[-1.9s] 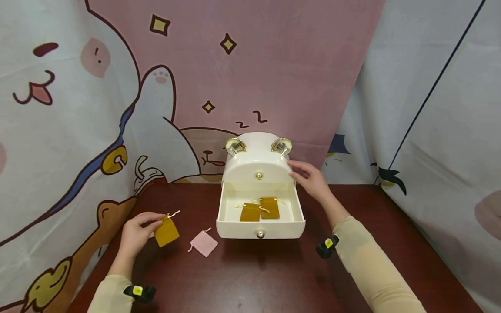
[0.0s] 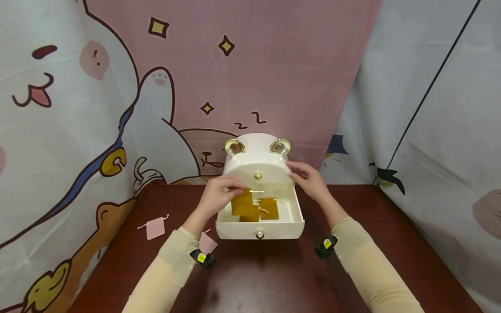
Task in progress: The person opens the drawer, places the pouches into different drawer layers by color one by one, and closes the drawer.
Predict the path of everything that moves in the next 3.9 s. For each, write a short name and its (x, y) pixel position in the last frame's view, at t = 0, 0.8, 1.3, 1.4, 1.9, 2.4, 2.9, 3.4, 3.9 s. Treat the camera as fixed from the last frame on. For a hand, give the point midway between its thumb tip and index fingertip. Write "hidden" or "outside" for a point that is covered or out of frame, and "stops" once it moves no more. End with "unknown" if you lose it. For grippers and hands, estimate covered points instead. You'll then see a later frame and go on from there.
cream rectangular drawer with gold knob: (260, 217) (260, 217) (260, 217) (260, 217) (260, 217) (260, 217) (260, 217) (258, 215) (260, 206)
left hand: (250, 189) (249, 193) (255, 211) (257, 215) (266, 236) (267, 239) (267, 238) (265, 232) (267, 218)

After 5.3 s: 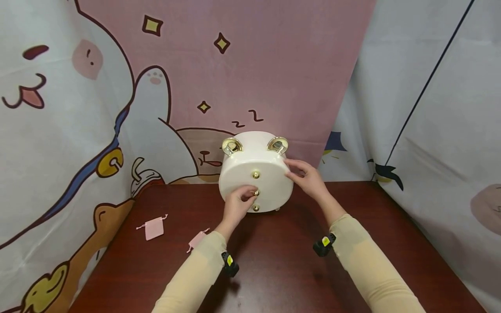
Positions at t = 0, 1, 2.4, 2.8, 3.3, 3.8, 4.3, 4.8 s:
cream curved drawer with gold knob: (258, 206) (258, 206) (257, 206) (256, 209) (257, 215) (257, 221) stops
left hand: (263, 194) (261, 210) (263, 210) (263, 217) (264, 229) (265, 241) (266, 248) (260, 250)

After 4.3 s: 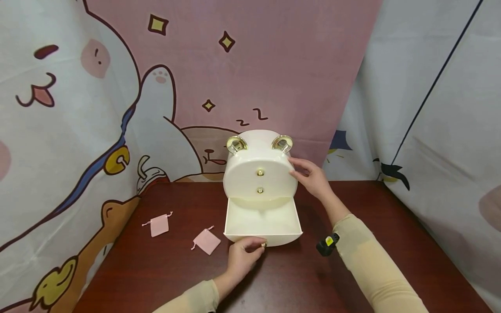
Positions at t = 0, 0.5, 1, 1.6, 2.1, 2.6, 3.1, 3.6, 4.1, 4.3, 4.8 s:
pink drawstring pouch: (207, 241) (207, 241) (207, 241) (207, 241) (206, 241) (206, 241) (205, 241) (206, 234) (206, 217) (215, 214) (243, 214)
left hand: (269, 246) (264, 248) (239, 248) (214, 233) (210, 227) (209, 233) (207, 234) (205, 224) (205, 206) (214, 202) (244, 201)

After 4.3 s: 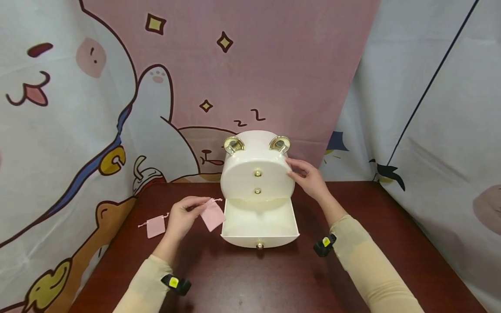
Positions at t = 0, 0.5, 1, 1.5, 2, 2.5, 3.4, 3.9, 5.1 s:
pink drawstring pouch: (212, 215) (241, 215) (264, 216) (265, 227) stops
left hand: (211, 203) (242, 202) (267, 203) (257, 199) (232, 197) (202, 198) (164, 210) (161, 219) (159, 227)

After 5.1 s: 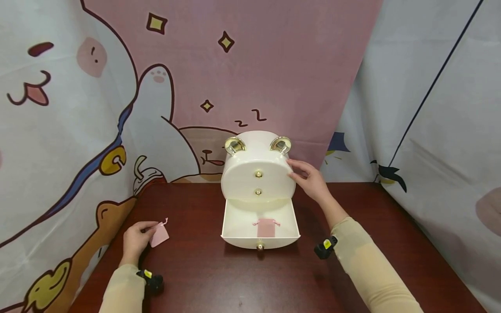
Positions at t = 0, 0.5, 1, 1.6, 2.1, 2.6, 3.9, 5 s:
pink drawstring pouch: (159, 235) (167, 234) (177, 231) (190, 224) (207, 218) (230, 216) (251, 213) (251, 213)
left hand: (159, 228) (166, 226) (176, 221) (190, 213) (208, 205) (233, 202) (256, 209) (267, 252)

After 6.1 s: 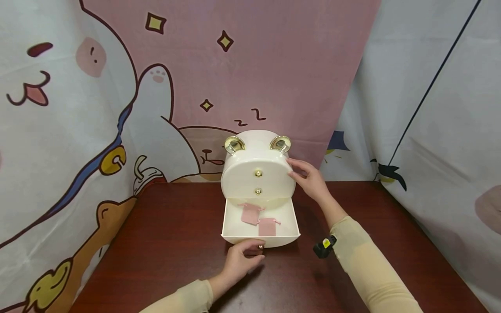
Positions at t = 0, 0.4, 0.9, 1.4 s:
left hand: (269, 251) (267, 246) (265, 232) unknown

